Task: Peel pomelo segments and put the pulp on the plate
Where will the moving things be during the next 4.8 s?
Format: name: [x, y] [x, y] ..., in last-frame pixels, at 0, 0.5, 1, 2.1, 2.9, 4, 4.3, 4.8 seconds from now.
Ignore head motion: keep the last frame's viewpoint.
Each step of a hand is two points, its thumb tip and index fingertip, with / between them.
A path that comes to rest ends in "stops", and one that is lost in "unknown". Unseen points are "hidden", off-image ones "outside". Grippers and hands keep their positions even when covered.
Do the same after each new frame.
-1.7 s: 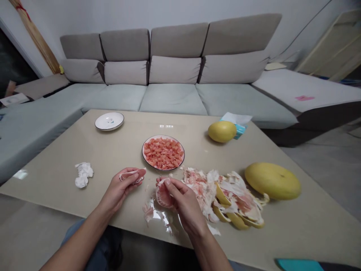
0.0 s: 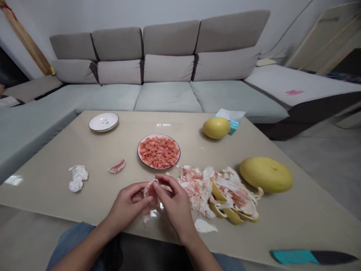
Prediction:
large pink pomelo segment: [151, 192] [145, 190] [146, 194] [149, 194] [140, 196] [143, 190] [147, 196] [149, 198]
left hand: [153, 197]/[155, 185] [144, 195]/[150, 180] [149, 195]/[154, 186] [146, 196]/[154, 186] [146, 197]/[150, 190] [140, 183]/[140, 180] [142, 190]/[148, 185] [145, 194]/[150, 196]
right hand: [156, 181]/[155, 176] [153, 192]/[146, 189] [154, 192]/[152, 196] [155, 192]/[150, 193] [152, 196]/[149, 198] [149, 189]/[148, 178] [150, 191]/[144, 188] [154, 197]/[146, 200]

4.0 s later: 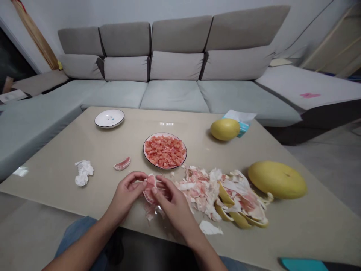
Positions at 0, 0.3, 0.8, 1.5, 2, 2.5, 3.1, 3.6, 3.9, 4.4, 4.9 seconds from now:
large pink pomelo segment: [151, 189] [154, 195] [156, 197] [161, 194] [160, 194] [157, 189] [156, 189] [156, 191] [162, 189] [157, 187] [156, 188]
left hand: [148, 181]/[147, 178] [149, 189]/[155, 184] [152, 193]/[157, 195] [152, 190]/[157, 187] [148, 184]/[151, 186] [144, 177]/[143, 180] [147, 180]/[148, 181] [151, 184]/[148, 190] [147, 179]/[146, 184] [141, 177]/[147, 172] [146, 178]/[150, 174]
right hand: [156, 188]/[155, 176] [157, 190]/[151, 187] [160, 196]/[153, 198] [159, 195]/[152, 189] [158, 196]/[151, 190] [156, 190]/[152, 184] [154, 187]/[150, 186] [154, 186]/[150, 187] [164, 179]/[158, 184] [155, 188]/[154, 178] [153, 189]/[154, 182]

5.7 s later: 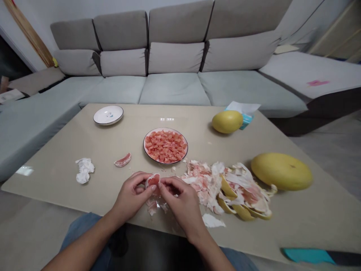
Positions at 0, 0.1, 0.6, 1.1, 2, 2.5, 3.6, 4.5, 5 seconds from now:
large pink pomelo segment: [153, 184] [153, 184] [151, 185] [153, 188] [153, 194] [152, 190] [155, 190] [149, 189] [149, 193]
left hand: [155, 186]/[157, 180] [156, 186]/[158, 181] [155, 187]/[156, 182] [155, 191]/[157, 183] [153, 191]/[156, 184] [154, 188]/[154, 178] [153, 193]/[160, 185] [158, 192]/[161, 180] [157, 193]/[162, 190]
right hand: [160, 183]/[156, 184] [159, 183]/[156, 184] [158, 186]/[155, 186] [159, 187]/[158, 191] [160, 191]/[158, 194] [157, 191]/[156, 194] [172, 189]/[168, 193] [162, 190]/[161, 193] [167, 188]/[165, 192]

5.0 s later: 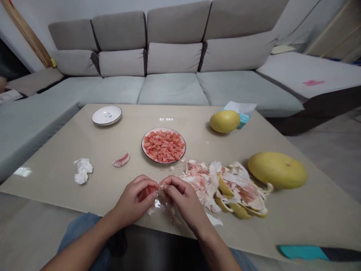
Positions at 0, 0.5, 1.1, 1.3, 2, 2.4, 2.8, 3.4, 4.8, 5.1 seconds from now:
large pink pomelo segment: [147, 193] [147, 193] [145, 189] [146, 190] [146, 195] [144, 198] [145, 198] [147, 198] [142, 182] [144, 188]
left hand: [155, 193]/[160, 189] [160, 196]/[161, 190] [154, 187]/[155, 188] [153, 185]/[152, 184] [151, 179]/[157, 186] [154, 189]/[159, 192] [153, 196]/[156, 196] [149, 182]/[157, 190] [152, 190]/[150, 173] [153, 191]/[156, 178]
right hand: [165, 187]/[163, 191] [160, 184]/[160, 191] [163, 190]/[162, 193] [161, 185]/[160, 189] [157, 182]/[158, 190] [159, 184]/[159, 191] [160, 185]/[160, 194] [161, 179]/[159, 182] [161, 163]/[159, 165] [149, 185]/[153, 180]

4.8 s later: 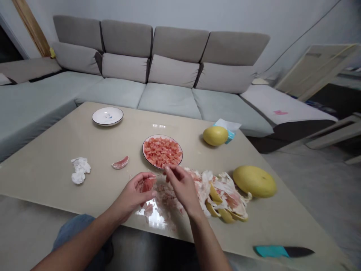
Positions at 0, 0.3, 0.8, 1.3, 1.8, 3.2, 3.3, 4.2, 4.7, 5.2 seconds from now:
large pink pomelo segment: [147, 185] [150, 190] [154, 194] [154, 198] [151, 193] [148, 190] [147, 189] [149, 189] [149, 192] [152, 192]
left hand: [157, 193]/[155, 177] [157, 194]/[161, 181] [162, 199]/[165, 186] [157, 201]/[162, 194] [156, 192]/[162, 181] [156, 196]/[157, 182] [156, 194]/[155, 182] [156, 192]/[159, 185] [158, 189]/[158, 186] [157, 185]/[158, 184]
right hand: [166, 168]/[163, 170] [157, 188]/[157, 184] [163, 189]/[161, 194] [169, 199]/[166, 207] [171, 180]/[168, 178] [159, 191]/[153, 186] [160, 191]/[153, 186] [164, 186]/[161, 191] [166, 185]/[164, 189] [162, 188]/[157, 190]

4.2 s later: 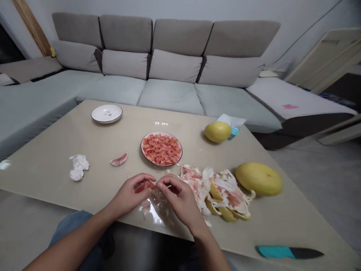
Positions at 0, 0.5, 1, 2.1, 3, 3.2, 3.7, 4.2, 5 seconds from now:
large pink pomelo segment: [144, 186] [144, 189] [147, 189] [142, 191] [147, 190] [147, 195] [159, 187] [161, 181] [147, 184]
left hand: [152, 188]/[155, 182] [153, 186]/[154, 182] [153, 182]/[154, 181] [146, 175]/[147, 178] [149, 176]/[154, 178] [150, 177]/[156, 179] [155, 190]/[153, 179] [154, 188]/[155, 184] [154, 186]/[154, 182]
right hand: [159, 183]/[157, 188] [162, 182]/[160, 186] [158, 185]/[153, 187] [156, 194]/[153, 203] [153, 192]/[154, 177] [152, 193]/[149, 190] [157, 186]/[155, 184] [163, 176]/[158, 175] [154, 184]/[149, 180]

